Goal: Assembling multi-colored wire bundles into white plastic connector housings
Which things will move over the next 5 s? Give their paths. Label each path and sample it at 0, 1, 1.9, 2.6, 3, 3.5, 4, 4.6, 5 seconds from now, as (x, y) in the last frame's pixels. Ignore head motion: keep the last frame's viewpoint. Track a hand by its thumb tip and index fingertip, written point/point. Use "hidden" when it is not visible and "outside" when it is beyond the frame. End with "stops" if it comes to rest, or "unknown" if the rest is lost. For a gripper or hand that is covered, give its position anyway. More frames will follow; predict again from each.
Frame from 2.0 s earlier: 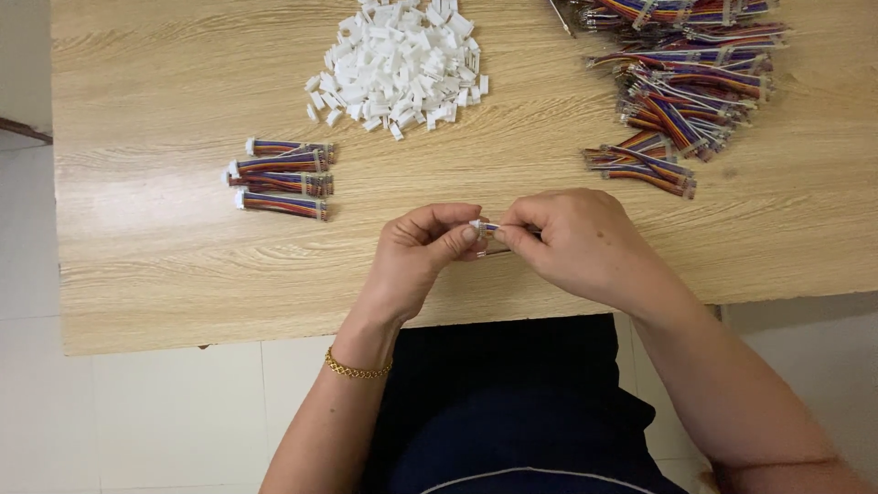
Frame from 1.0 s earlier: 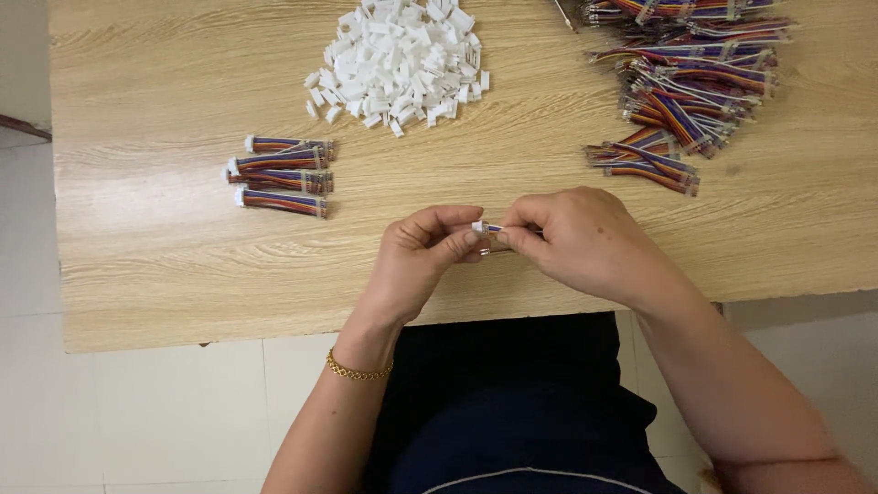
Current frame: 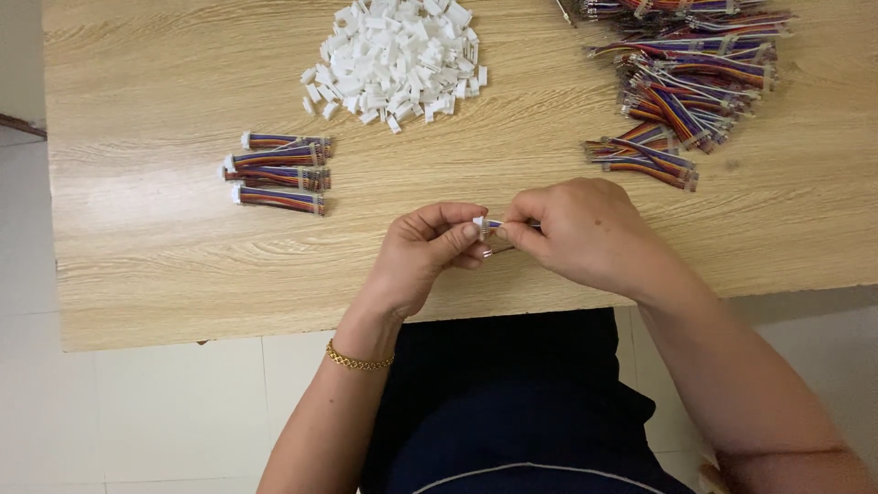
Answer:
multi-colored wire bundle: (501, 228) (501, 226) (497, 228) (493, 227) (489, 226) (488, 203) (488, 198) (492, 191) (498, 193)
white plastic connector housing: (479, 224) (480, 222) (479, 225) (477, 224) (473, 224) (457, 199) (456, 189) (450, 181) (460, 184)
left hand: (476, 228)/(481, 213) (483, 228)/(484, 207) (482, 232)/(483, 215) (480, 228)/(482, 214) (478, 228)/(480, 216) (446, 192)/(450, 179) (453, 203)/(459, 207) (450, 198)/(456, 204) (464, 201)/(467, 203)
right hand: (508, 230)/(518, 238) (505, 230)/(511, 235) (505, 226)/(509, 236) (503, 228)/(502, 237) (499, 226)/(494, 237) (494, 210)/(498, 222) (490, 203)/(494, 214) (480, 201)/(479, 169) (480, 202)/(478, 202)

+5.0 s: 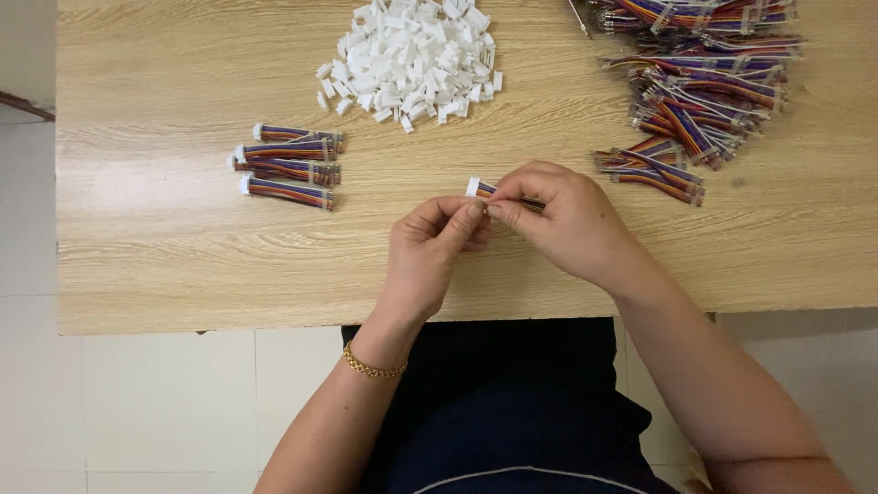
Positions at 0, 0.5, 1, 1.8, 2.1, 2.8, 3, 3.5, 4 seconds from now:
multi-colored wire bundle: (510, 198) (513, 204) (510, 211) (499, 210) (499, 210) (497, 209) (495, 209) (493, 210) (478, 190)
white plastic connector housing: (473, 187) (479, 193) (478, 204) (471, 211) (471, 210) (474, 208) (475, 208) (472, 206) (442, 186)
left hand: (476, 204)/(479, 207) (466, 204)/(479, 210) (468, 192)/(472, 186) (467, 210)/(474, 198) (468, 209)/(474, 197) (470, 208)/(473, 198) (474, 213)/(475, 202) (470, 210)/(473, 201) (440, 190)/(444, 180)
right hand: (493, 206)/(491, 206) (497, 218)/(495, 216) (496, 223)/(497, 225) (499, 220)/(507, 229) (500, 218)/(511, 228) (496, 216)/(506, 227) (494, 215)/(506, 224) (490, 216)/(498, 224) (493, 198)/(491, 192)

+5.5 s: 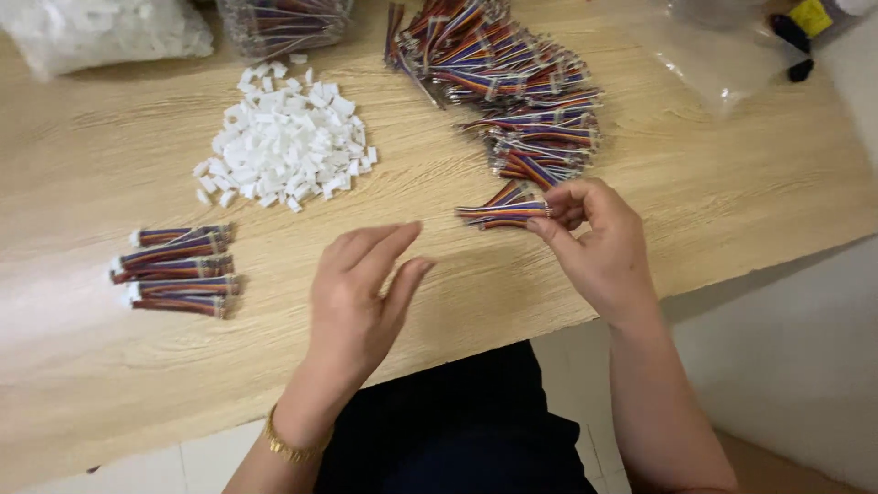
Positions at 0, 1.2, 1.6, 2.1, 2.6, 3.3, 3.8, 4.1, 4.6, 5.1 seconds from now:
multi-colored wire bundle: (505, 211) (424, 244) (424, 254) (426, 263) (428, 263) (414, 276) (400, 269) (401, 267) (391, 268) (387, 279)
left hand: (426, 257)/(420, 228) (420, 253)/(426, 249) (421, 259)/(429, 265) (417, 265)/(423, 270) (402, 277)/(409, 282) (391, 282)/(398, 284) (339, 248)/(331, 243) (309, 218)/(288, 207) (320, 238)/(316, 239) (355, 282)/(355, 262)
right hand: (528, 222)/(551, 195) (438, 249)/(435, 198) (440, 253)/(435, 204) (433, 244)/(429, 228) (454, 230)/(454, 218) (422, 267)/(425, 268) (402, 271)/(400, 276) (399, 269)/(397, 273) (386, 271)/(388, 275) (389, 283)/(391, 289)

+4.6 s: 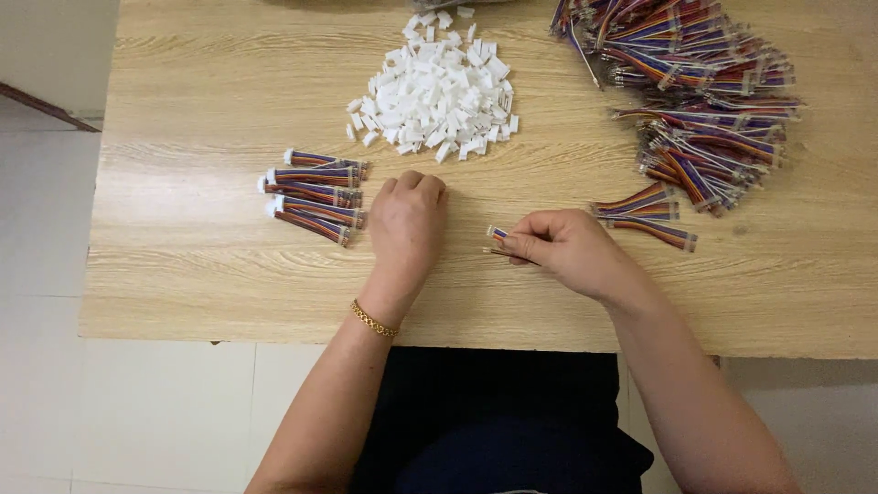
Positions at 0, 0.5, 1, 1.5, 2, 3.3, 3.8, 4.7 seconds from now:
multi-colored wire bundle: (509, 242) (507, 251) (506, 261) stops
white plastic connector housing: hidden (474, 238) (477, 251) stops
left hand: (441, 196)/(438, 195) (471, 246)/(475, 227) (470, 255)/(477, 235) (469, 255)/(478, 237) (468, 254)/(479, 237) (477, 253)/(483, 234) (478, 252)/(483, 233) (480, 257)/(487, 242)
right hand: (504, 243)/(504, 248) (507, 256)/(507, 262) (510, 266)/(511, 276) (506, 263)/(507, 275) (509, 263)/(511, 272) (512, 259)/(509, 266) (509, 261)/(515, 270) (515, 261)/(518, 269)

